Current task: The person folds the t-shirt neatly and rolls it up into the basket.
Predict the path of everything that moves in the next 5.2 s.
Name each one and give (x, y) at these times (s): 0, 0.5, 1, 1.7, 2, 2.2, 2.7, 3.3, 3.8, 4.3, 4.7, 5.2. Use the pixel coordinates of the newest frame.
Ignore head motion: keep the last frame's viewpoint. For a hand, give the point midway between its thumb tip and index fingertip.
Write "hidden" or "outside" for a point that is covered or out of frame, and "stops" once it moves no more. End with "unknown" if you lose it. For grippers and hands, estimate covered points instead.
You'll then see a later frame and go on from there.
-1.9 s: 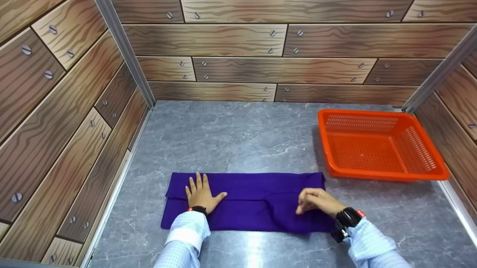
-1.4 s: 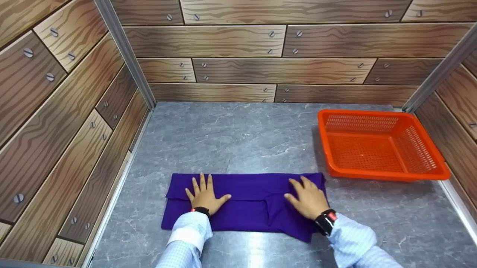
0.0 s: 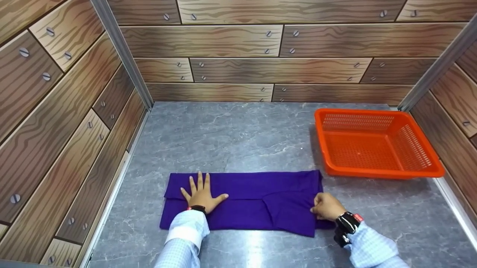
purple t-shirt: (246, 201) (246, 200) (246, 200) (246, 199) (246, 190) (245, 185) (244, 184) (244, 182) (246, 178) (251, 176) (252, 176) (258, 172)
right hand: (318, 212) (297, 185) (299, 185) (285, 210) (283, 192) (283, 182) (279, 177) (269, 181) (272, 172) (272, 168) (266, 184) (274, 175)

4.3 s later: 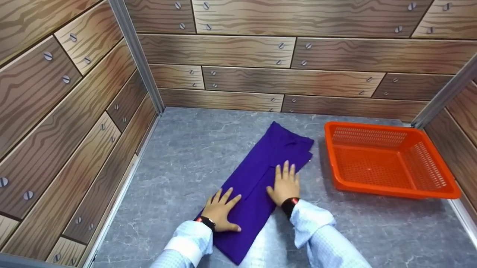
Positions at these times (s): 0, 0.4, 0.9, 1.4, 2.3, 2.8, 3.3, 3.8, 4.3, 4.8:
purple t-shirt: (257, 186) (258, 186) (265, 182) (266, 182) (268, 179) (268, 180) (268, 181) (268, 181) (268, 174) (268, 169)
left hand: (248, 213) (251, 216) (266, 215) (271, 222) (248, 199) (251, 224) (247, 231) (247, 231) (244, 214) (247, 181)
right hand: (278, 179) (272, 195) (280, 186) (279, 204) (304, 201) (296, 229) (302, 237) (304, 234) (305, 222) (301, 188)

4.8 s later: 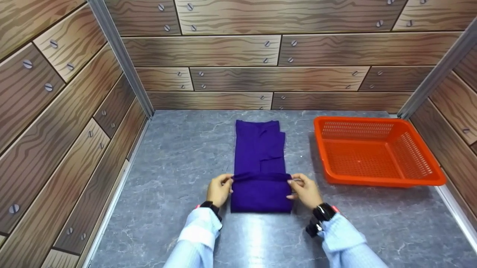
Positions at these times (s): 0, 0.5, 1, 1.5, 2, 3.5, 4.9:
purple t-shirt: (260, 167) (260, 166) (261, 172) (262, 174) (261, 174) (262, 175) (260, 184)
left hand: (240, 180) (239, 183) (244, 200) (246, 198) (247, 192) (261, 217) (245, 206)
right hand: (294, 184) (291, 184) (296, 202) (297, 195) (294, 192) (279, 221) (294, 211)

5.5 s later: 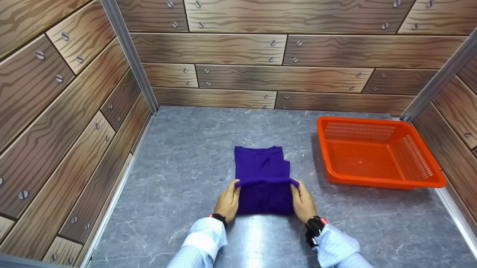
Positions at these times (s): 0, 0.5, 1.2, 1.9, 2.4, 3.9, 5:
purple t-shirt: (263, 182) (262, 184) (262, 184) (262, 184) (262, 185) (263, 191) (263, 195)
left hand: (247, 186) (245, 187) (256, 187) (262, 198) (252, 211) (252, 208) (244, 184)
right hand: (295, 184) (291, 185) (285, 182) (275, 194) (286, 208) (292, 205) (292, 188)

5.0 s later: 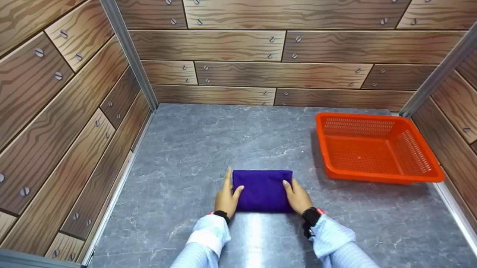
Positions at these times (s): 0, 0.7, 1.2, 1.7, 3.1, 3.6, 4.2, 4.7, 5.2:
purple t-shirt: (262, 191) (263, 191) (261, 190) (261, 190) (263, 193) (262, 195) (264, 191) (273, 173) (303, 157)
left hand: (244, 180) (246, 180) (263, 193) (263, 193) (241, 190) (245, 199) (247, 192) (255, 175) (281, 161)
right hand: (291, 183) (294, 183) (276, 189) (275, 189) (301, 189) (296, 198) (293, 191) (305, 175) (337, 159)

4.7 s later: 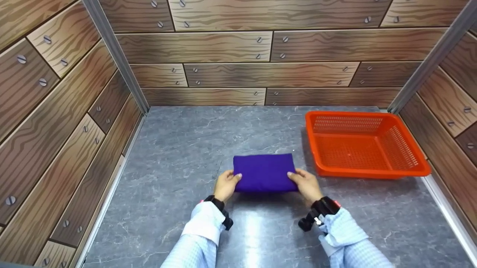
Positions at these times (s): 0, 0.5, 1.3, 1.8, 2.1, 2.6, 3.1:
purple t-shirt: (265, 173) (293, 156) (334, 151) (345, 150) (347, 149) (347, 150) (340, 150)
left hand: (246, 175) (272, 161) (310, 156) (322, 154) (327, 151) (337, 154) (341, 155)
right hand: (296, 173) (327, 157) (363, 153) (379, 153) (382, 151) (378, 153) (359, 157)

